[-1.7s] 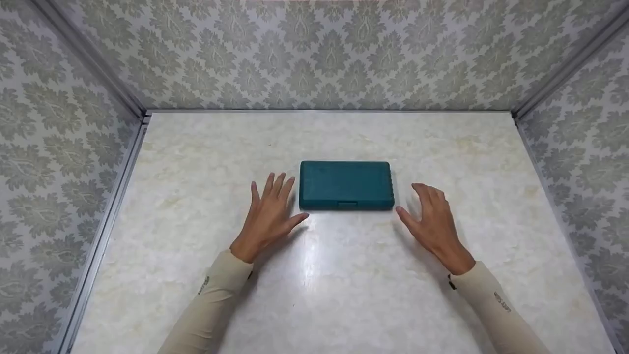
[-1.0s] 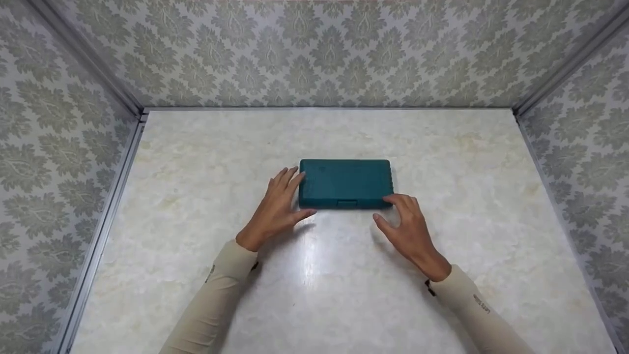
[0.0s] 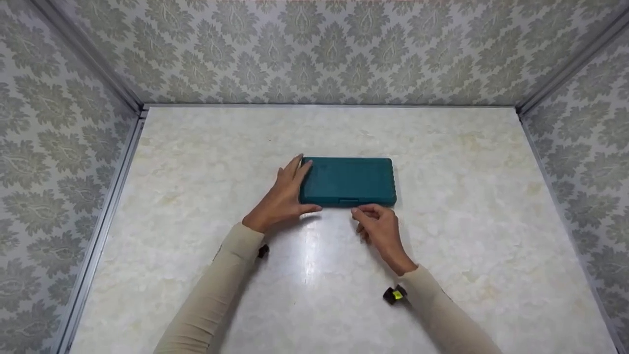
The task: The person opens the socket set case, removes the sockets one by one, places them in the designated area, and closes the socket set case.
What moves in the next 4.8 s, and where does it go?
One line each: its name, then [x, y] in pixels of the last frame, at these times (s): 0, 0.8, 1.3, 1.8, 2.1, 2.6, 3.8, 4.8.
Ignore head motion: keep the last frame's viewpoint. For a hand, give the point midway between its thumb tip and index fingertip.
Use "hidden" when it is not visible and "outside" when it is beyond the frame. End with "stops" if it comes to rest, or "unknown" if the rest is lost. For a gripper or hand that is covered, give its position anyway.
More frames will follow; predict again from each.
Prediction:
teal plastic socket set case: [348, 181] [349, 182] [355, 184] [363, 177] [371, 168] [361, 163] [350, 197] [346, 198]
left hand: [311, 183] [316, 183] [320, 187] [324, 190] [341, 180] [351, 146] [301, 197] [300, 195]
right hand: [348, 207] [344, 206] [347, 202] [356, 196] [364, 191] [360, 192] [347, 210] [343, 209]

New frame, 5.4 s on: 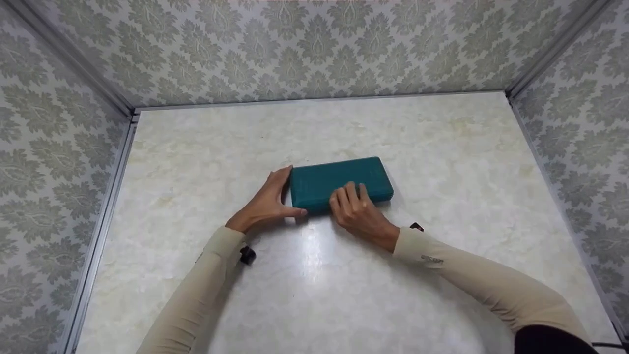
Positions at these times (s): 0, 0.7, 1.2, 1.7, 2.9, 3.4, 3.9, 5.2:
right hand: [331, 193] [326, 199] [334, 203] [335, 205] [339, 209] [340, 210] [341, 210] [347, 189]

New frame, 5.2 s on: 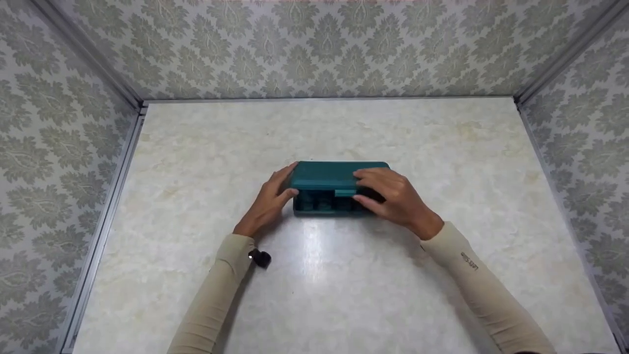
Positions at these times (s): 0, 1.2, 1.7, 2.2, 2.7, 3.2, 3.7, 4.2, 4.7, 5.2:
teal plastic socket set case: [342, 188] [344, 186] [344, 187] [345, 186] [344, 177] [344, 172] stops
left hand: [293, 172] [292, 168] [299, 183] stops
right hand: [351, 188] [380, 172] [389, 168] [385, 158] [382, 148] [381, 147] stops

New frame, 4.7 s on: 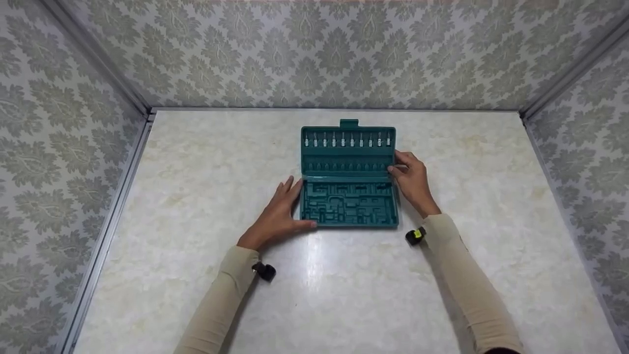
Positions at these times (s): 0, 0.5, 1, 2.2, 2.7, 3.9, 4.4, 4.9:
right hand: [383, 155] [384, 155] [383, 157] [384, 161] [392, 155] [378, 146] [378, 146] [380, 141]

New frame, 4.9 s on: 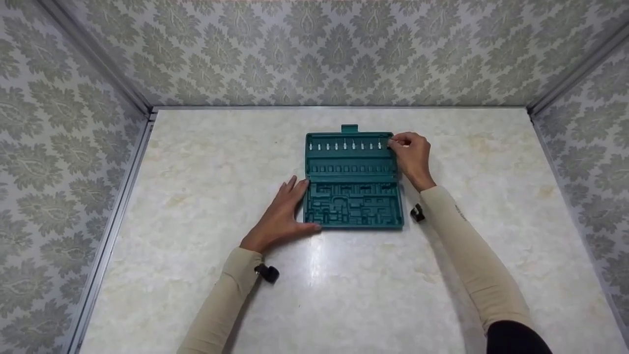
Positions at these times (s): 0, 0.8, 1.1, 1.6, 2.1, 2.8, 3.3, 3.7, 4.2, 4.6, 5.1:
small silver bit socket: [388, 146] [408, 155] [410, 159] hidden hidden hidden hidden hidden [409, 158] stops
small silver bit socket: [379, 146] [379, 146] [379, 146] [379, 146] [376, 149] [373, 149] [377, 150] [380, 146] [409, 148] [416, 162] [417, 159]
right hand: [384, 139] [402, 146] [405, 152] [397, 146] [372, 144] [370, 150] [372, 146] [375, 141] [404, 141] [412, 155] [410, 153]

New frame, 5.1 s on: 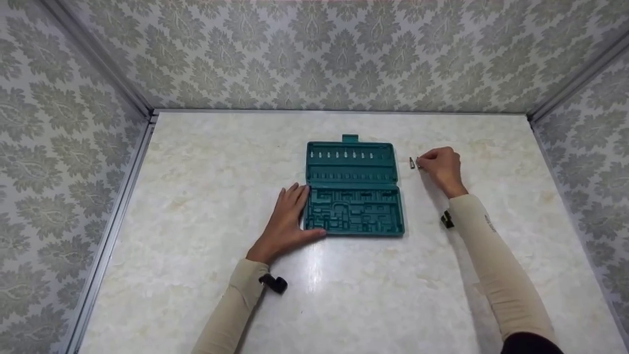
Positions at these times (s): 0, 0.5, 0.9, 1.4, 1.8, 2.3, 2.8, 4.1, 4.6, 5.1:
small silver bit socket: [371, 155] [371, 155] [371, 155] [371, 155] [372, 155] [370, 155] [371, 155] [424, 163] stops
right hand: [412, 159] [399, 148] [387, 151] [379, 158] [367, 153] [365, 153] [366, 152] [419, 160] [418, 162] [415, 153]

